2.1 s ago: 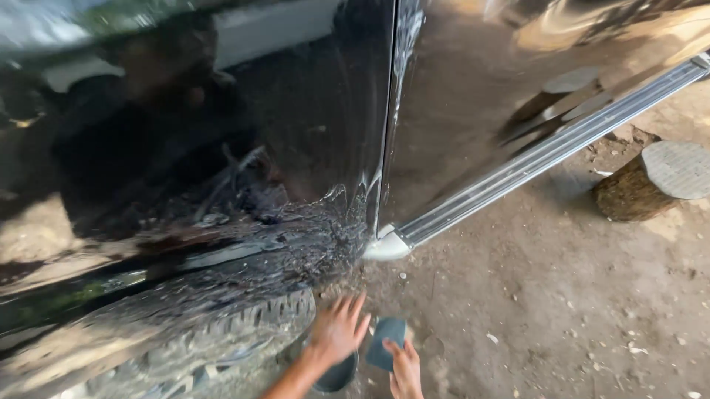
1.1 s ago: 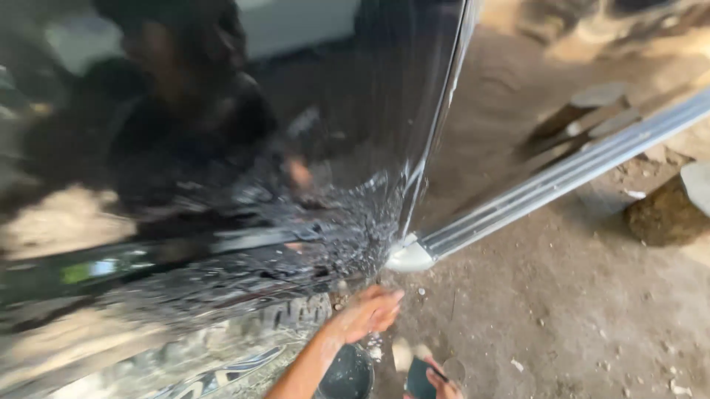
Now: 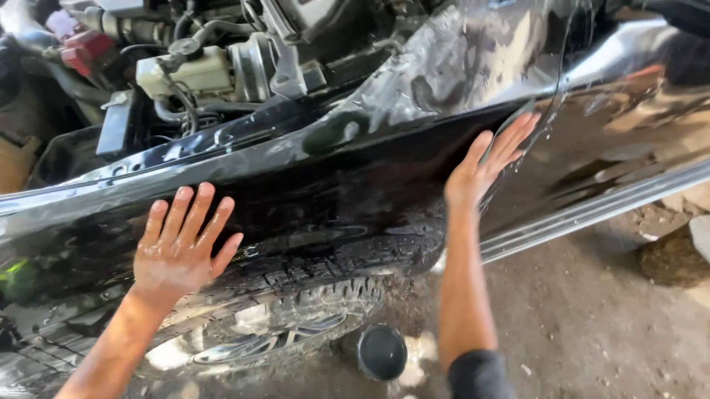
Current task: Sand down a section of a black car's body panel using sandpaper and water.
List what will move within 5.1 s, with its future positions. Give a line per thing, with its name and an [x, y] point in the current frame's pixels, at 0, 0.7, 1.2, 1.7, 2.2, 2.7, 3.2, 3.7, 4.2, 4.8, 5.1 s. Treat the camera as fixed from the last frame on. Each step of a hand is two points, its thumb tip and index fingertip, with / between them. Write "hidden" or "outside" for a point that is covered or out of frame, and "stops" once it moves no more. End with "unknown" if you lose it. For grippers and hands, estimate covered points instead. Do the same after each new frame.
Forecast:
gray-green sandpaper sheet: [515, 131] [317, 211] [373, 178] [478, 135] [487, 124] [489, 151] [442, 136] [479, 135] [502, 119] [540, 123] [331, 173]
left hand: [246, 235]/[242, 196] [233, 241]/[222, 204] [234, 238]/[229, 198] [325, 204]/[310, 154] [374, 185]/[387, 149] [372, 184]/[381, 148] [342, 187]/[337, 150] [304, 194]/[275, 152] [303, 189]/[275, 148] [302, 192]/[272, 153] [287, 194]/[268, 155]
right hand: [452, 151]/[492, 127] [319, 225]/[331, 192] [348, 201]/[360, 161] [430, 158]/[473, 126] [448, 152]/[493, 123] [468, 157]/[509, 128] [433, 158]/[472, 116] [443, 155]/[481, 112] [468, 137]/[501, 99] [500, 135]/[536, 108] [341, 201]/[350, 157]

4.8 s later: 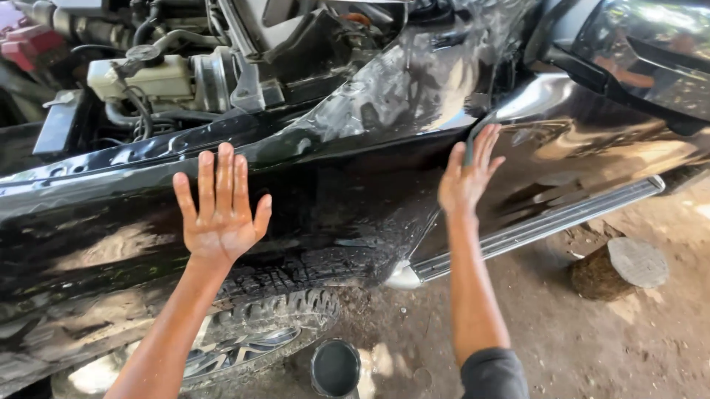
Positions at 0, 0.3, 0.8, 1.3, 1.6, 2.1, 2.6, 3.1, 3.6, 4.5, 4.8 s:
gray-green sandpaper sheet: [477, 139] [291, 175] [268, 168] [279, 161] [465, 120] [437, 157] [439, 148] [443, 114] [440, 109] [459, 125] [351, 148]
left hand: [263, 192]/[235, 153] [248, 193]/[231, 155] [240, 199]/[208, 161] [242, 197]/[207, 159] [233, 196]/[193, 158] [344, 154]/[313, 119] [340, 162]/[311, 128] [341, 161]/[314, 128] [340, 160]/[312, 126] [297, 182]/[274, 145] [293, 181]/[272, 142]
right hand: [444, 147]/[474, 126] [300, 202]/[309, 161] [261, 195]/[278, 146] [296, 186]/[297, 140] [440, 148]/[462, 121] [417, 162]/[447, 138] [419, 159]/[449, 132] [426, 137]/[458, 109] [425, 132]/[452, 102] [420, 147]/[442, 113] [349, 173]/[357, 130]

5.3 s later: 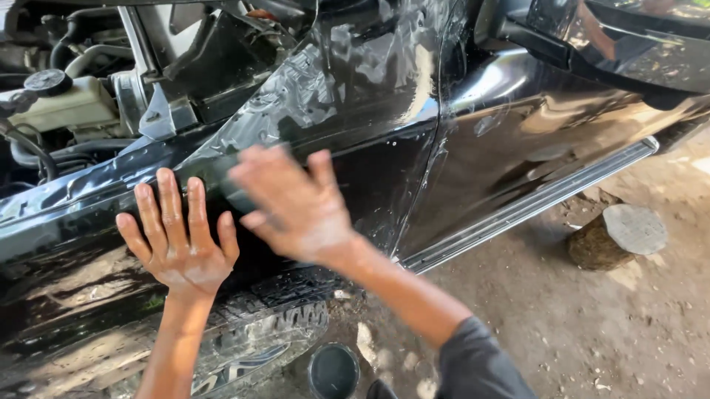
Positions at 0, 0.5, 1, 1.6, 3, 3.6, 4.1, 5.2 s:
gray-green sandpaper sheet: [251, 180] [317, 146] [391, 139] [391, 85] [444, 205] [343, 161] [239, 214] [355, 183]
left hand: [224, 213]/[189, 176] [218, 212]/[182, 176] [209, 203]/[154, 172] [309, 156]/[260, 121] [522, 217]/[459, 202] [368, 147]/[316, 141] [300, 160]/[240, 174] [368, 173]/[321, 169]
right hand: [266, 203]/[268, 153] [315, 177]/[333, 131] [375, 156]/[398, 114] [374, 137]/[394, 85] [442, 199]/[437, 196] [390, 86]/[384, 68] [368, 75]/[374, 69] [379, 96]/[359, 58]

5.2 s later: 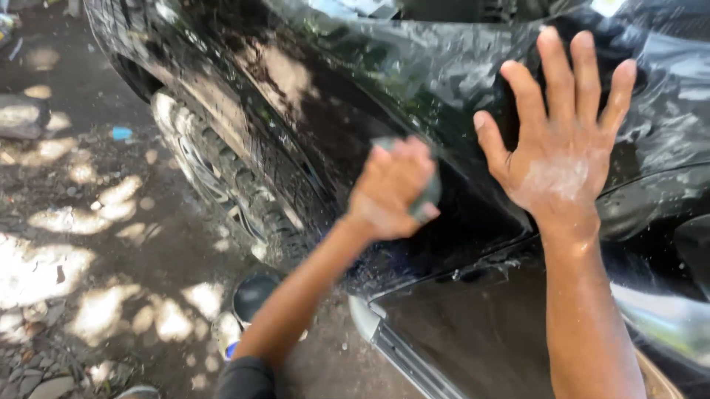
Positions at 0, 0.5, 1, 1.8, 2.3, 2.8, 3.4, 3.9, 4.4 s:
gray-green sandpaper sheet: [408, 175] [297, 64] [297, 113] [254, 75] [336, 158] [397, 181] [313, 89] [396, 148] [415, 190]
left hand: [426, 186]/[403, 133] [361, 95]/[314, 53] [328, 130]/[284, 109] [288, 92]/[247, 68] [371, 176]/[326, 149] [406, 181]/[358, 143] [368, 110]/[317, 80] [441, 163]/[389, 126] [427, 201]/[385, 161]
right hand: [494, 123]/[517, 74] [493, 131]/[515, 88] [499, 133]/[519, 90] [507, 125]/[526, 88] [501, 116]/[523, 75] [508, 116]/[528, 75] [517, 115]/[544, 76] [522, 116]/[552, 77] [528, 121]/[556, 82]

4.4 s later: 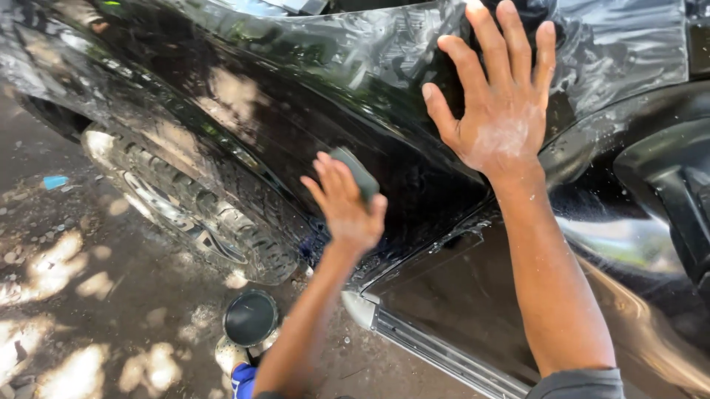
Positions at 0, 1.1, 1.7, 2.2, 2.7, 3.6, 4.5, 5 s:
gray-green sandpaper sheet: [354, 176] [396, 244] [268, 103] [242, 112] [273, 156] [228, 136] [116, 44] [86, 6]
left hand: [368, 185]/[317, 155] [417, 244]/[389, 209] [342, 144]/[290, 112] [293, 139]/[247, 125] [286, 154]/[241, 137] [230, 125]/[178, 91] [179, 74]/[123, 43] [92, 30]/[73, 6]
right hand: [433, 88]/[447, 44] [426, 87]/[443, 49] [429, 86]/[444, 45] [435, 79]/[446, 38] [438, 71]/[447, 33] [517, 93]/[538, 76] [483, 95]/[521, 60] [422, 86]/[477, 55]

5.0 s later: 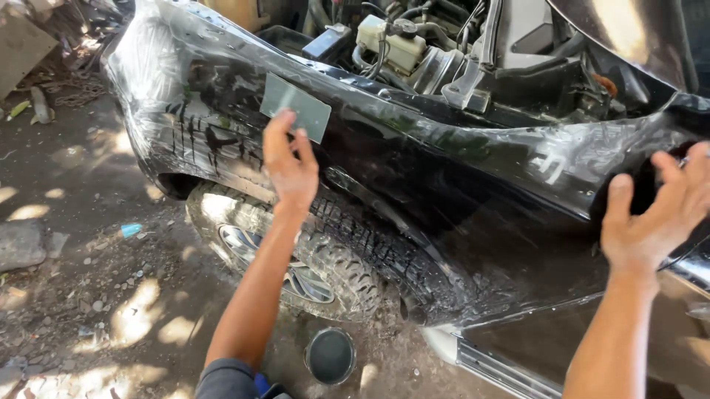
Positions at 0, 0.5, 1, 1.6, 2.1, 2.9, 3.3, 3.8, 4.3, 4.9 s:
gray-green sandpaper sheet: [296, 107] [317, 115] [344, 226] [389, 192] [440, 218] [453, 234] [447, 235] [521, 255] [595, 264] [490, 289]
left hand: [297, 125]/[287, 109] [296, 111]/[291, 93] [326, 229]/[336, 221] [380, 163]/[404, 143] [402, 153]/[412, 132] [462, 186]/[468, 161] [467, 185]/[466, 158] [461, 188]/[459, 159] stops
right hand: [614, 173]/[653, 155] [366, 201]/[387, 185] [296, 242]/[368, 239] [395, 185]/[440, 192] [428, 205]/[489, 208] [438, 227]/[496, 222] [445, 223]/[502, 226] [495, 237]/[556, 254] [554, 250]/[615, 266] [492, 275]/[535, 293]

